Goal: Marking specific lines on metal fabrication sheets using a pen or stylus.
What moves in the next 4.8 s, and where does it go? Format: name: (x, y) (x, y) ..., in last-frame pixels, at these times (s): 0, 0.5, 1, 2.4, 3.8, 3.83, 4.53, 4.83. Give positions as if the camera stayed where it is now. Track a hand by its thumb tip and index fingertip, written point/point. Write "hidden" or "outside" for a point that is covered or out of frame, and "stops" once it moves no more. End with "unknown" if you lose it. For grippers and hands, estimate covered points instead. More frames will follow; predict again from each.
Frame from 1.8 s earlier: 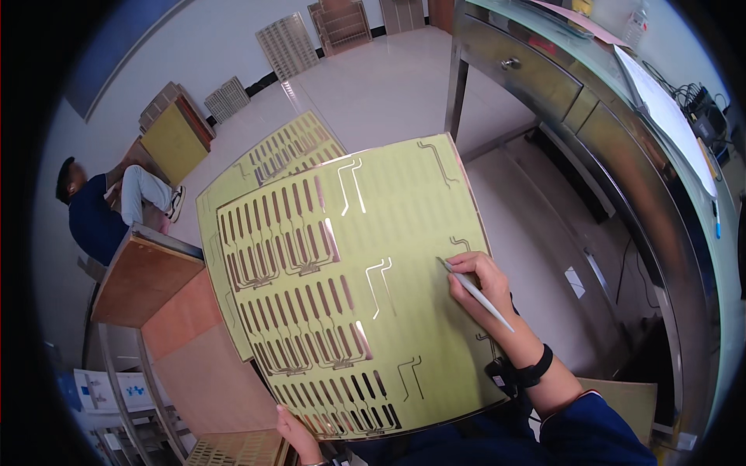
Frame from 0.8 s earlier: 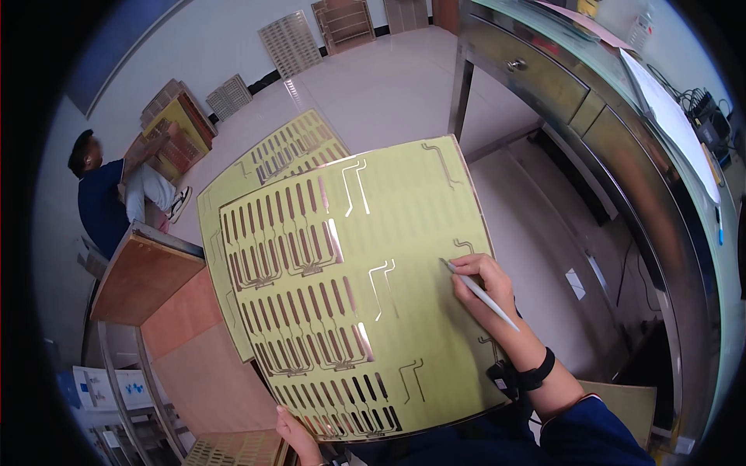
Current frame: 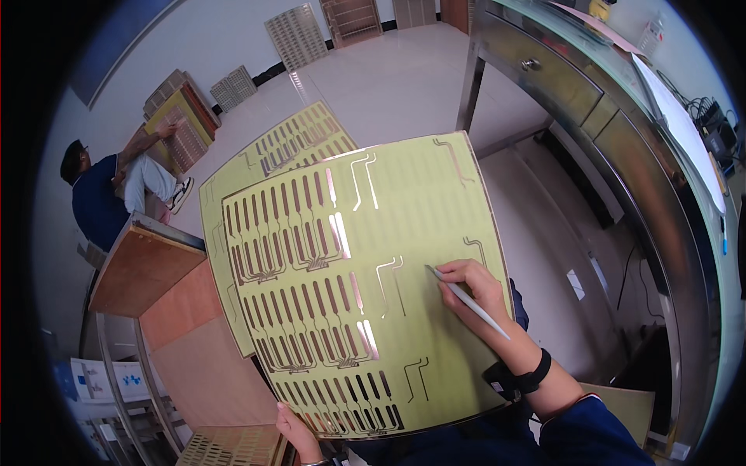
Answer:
gray pen-shaped stylus: (470, 303) (471, 300) (462, 295) hidden (454, 295) (452, 291) (532, 252) (441, 349)
left hand: (280, 403)/(299, 405) (279, 404)/(299, 406) (280, 404)/(299, 407) (279, 404)/(298, 404) (283, 403)/(300, 414) (285, 402)/(301, 412) (283, 402)/(292, 404) (335, 400)/(325, 373)

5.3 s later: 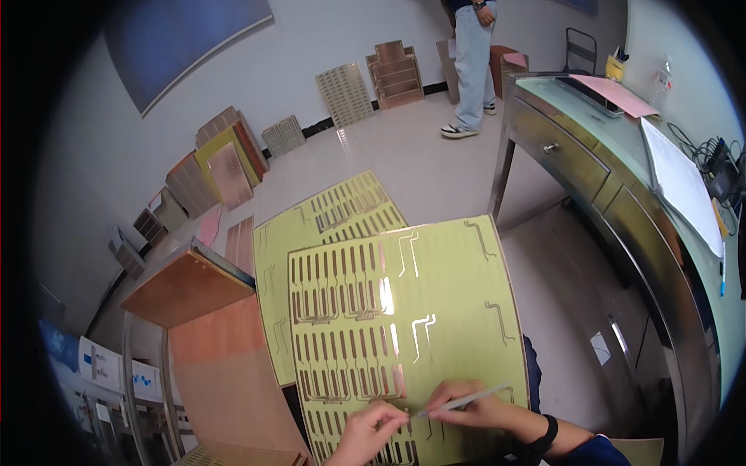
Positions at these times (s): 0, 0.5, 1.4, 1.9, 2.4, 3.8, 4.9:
gray pen-shaped stylus: (462, 402) (497, 390) (477, 314) (477, 313) (477, 312) (461, 322) (456, 314)
left hand: (396, 415)/(399, 417) (275, 345)/(288, 349) (285, 365)/(298, 373) (284, 364)/(298, 374) (283, 364)/(297, 374) (290, 363)/(304, 372) (291, 362)/(305, 374)
right hand: (434, 415)/(432, 412) (461, 401)/(464, 397) (456, 302)/(457, 295) (457, 302)/(457, 295) (457, 300)/(457, 294) (440, 315)/(438, 308) (434, 308)/(433, 301)

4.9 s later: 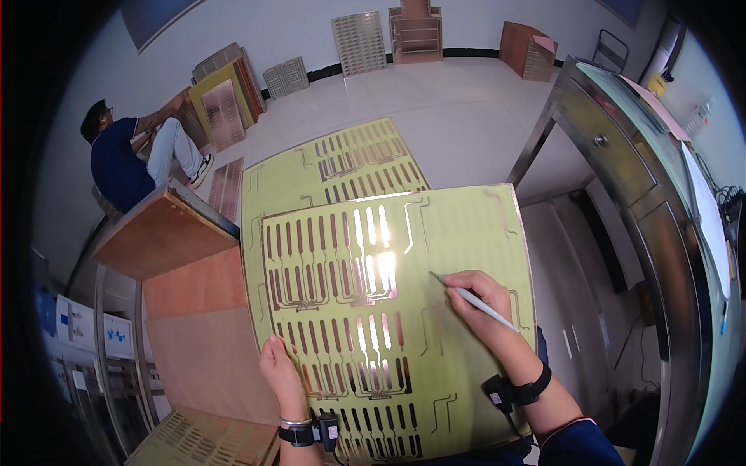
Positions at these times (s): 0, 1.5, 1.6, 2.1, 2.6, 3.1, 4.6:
green panel with copper traces: (402, 319) (400, 316) (393, 314) (381, 322) (385, 314) (380, 311) (390, 303)
gray pen-shaped stylus: (476, 302) (565, 275) (544, 272) (470, 260) (472, 240) (462, 245) (456, 246)
left hand: (272, 336)/(287, 350) (266, 340)/(283, 351) (266, 344)/(283, 354) (264, 360)/(281, 368) (276, 352)/(291, 354) (275, 352)/(291, 353) (277, 352)/(296, 359)
right hand: (451, 292)/(451, 284) (543, 253)/(541, 247) (516, 253)/(517, 242) (449, 248)/(446, 237) (453, 231)/(449, 222) (445, 231)/(442, 223) (436, 237)/(434, 230)

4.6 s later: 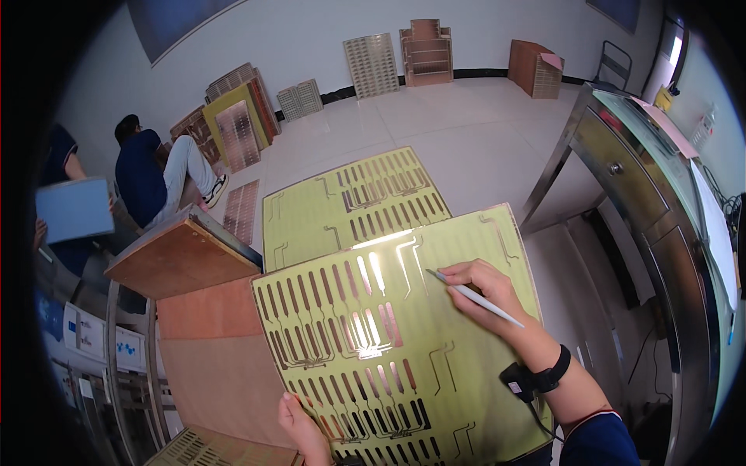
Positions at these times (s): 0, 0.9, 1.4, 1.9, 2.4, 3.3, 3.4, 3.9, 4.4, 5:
green panel with copper traces: (403, 348) (403, 353) (405, 352) (415, 349) (415, 350) (444, 264) (442, 282) (447, 324) (446, 335) (421, 345)
gray pen-shaped stylus: (476, 298) (476, 329) (474, 327) (423, 368) (566, 257) (595, 340) (598, 358) (623, 375) outside (450, 453)
left hand: (284, 394)/(304, 402) (285, 393)/(303, 402) (286, 394)/(305, 402) (291, 389)/(309, 398) (291, 385)/(309, 395) (341, 415)/(357, 389) (330, 416)/(344, 394) (327, 406)/(346, 400) (320, 414)/(356, 406) (319, 408)/(350, 407)
right hand: (454, 289)/(452, 281) (453, 323)/(452, 318) (453, 321)/(450, 315) (415, 365)/(388, 358) (546, 246)/(527, 253) (598, 303)/(590, 283) (591, 324)/(582, 310) (625, 353)/(617, 345) (413, 465)/(387, 461) (418, 458)/(408, 442)

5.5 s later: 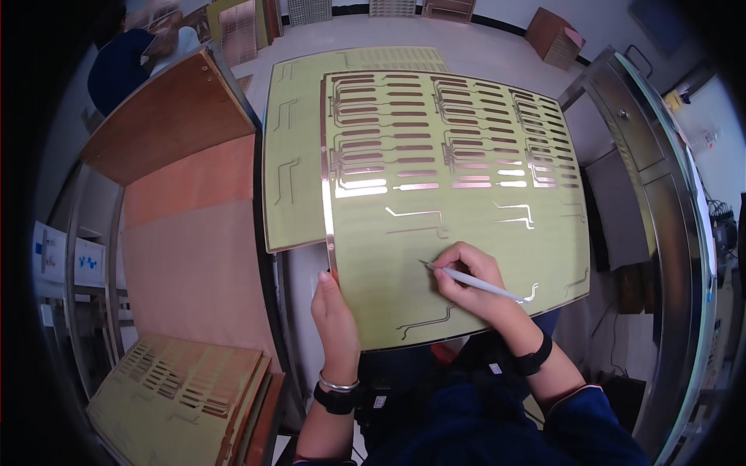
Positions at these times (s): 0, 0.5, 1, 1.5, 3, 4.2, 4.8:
green panel with copper traces: (459, 197) (459, 197) (457, 197) (464, 197) (499, 195) (450, 190) (453, 189)
gray pen-shaped stylus: (473, 282) (472, 285) (473, 283) (556, 284) (593, 310) (561, 331) (565, 328)
left hand: (321, 274)/(353, 270) (323, 274)/(353, 270) (322, 276)/(352, 272) (317, 270)/(342, 266) (305, 261)/(315, 256) (299, 265)/(313, 262) (297, 265)/(313, 262)
right hand: (437, 277)/(440, 270) (434, 278)/(440, 272) (436, 276)/(440, 268) (562, 258)/(565, 241) (597, 280)/(596, 268) (547, 315)/(555, 308) (549, 309)/(557, 304)

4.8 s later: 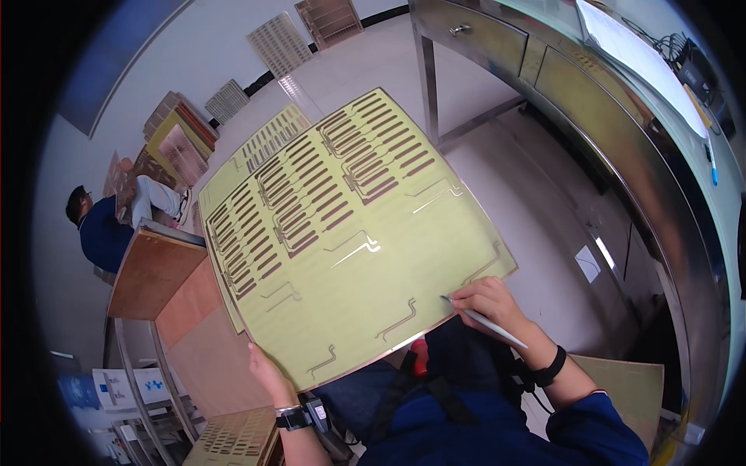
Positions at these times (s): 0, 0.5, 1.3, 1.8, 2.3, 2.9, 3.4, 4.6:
green panel with copper traces: (349, 228) (349, 228) (346, 226) (348, 227) (351, 229) (327, 243) (329, 245) (320, 249)
gray pen-shaped stylus: (486, 323) (490, 320) (491, 309) (489, 306) (501, 299) (539, 262) (536, 237) (353, 431)
left hand: (250, 344)/(265, 336) (249, 344)/(265, 336) (253, 344)/(268, 336) (253, 345)/(268, 336) (249, 345)/(264, 338) (315, 431)/(318, 426) outside (251, 359)/(271, 353)
right hand: (461, 307)/(458, 303) (464, 310)/(462, 304) (461, 303)/(465, 298) (460, 300)/(463, 297) (464, 296)/(467, 290) (497, 254)/(497, 251) (496, 227)/(494, 224) (337, 418)/(324, 414)

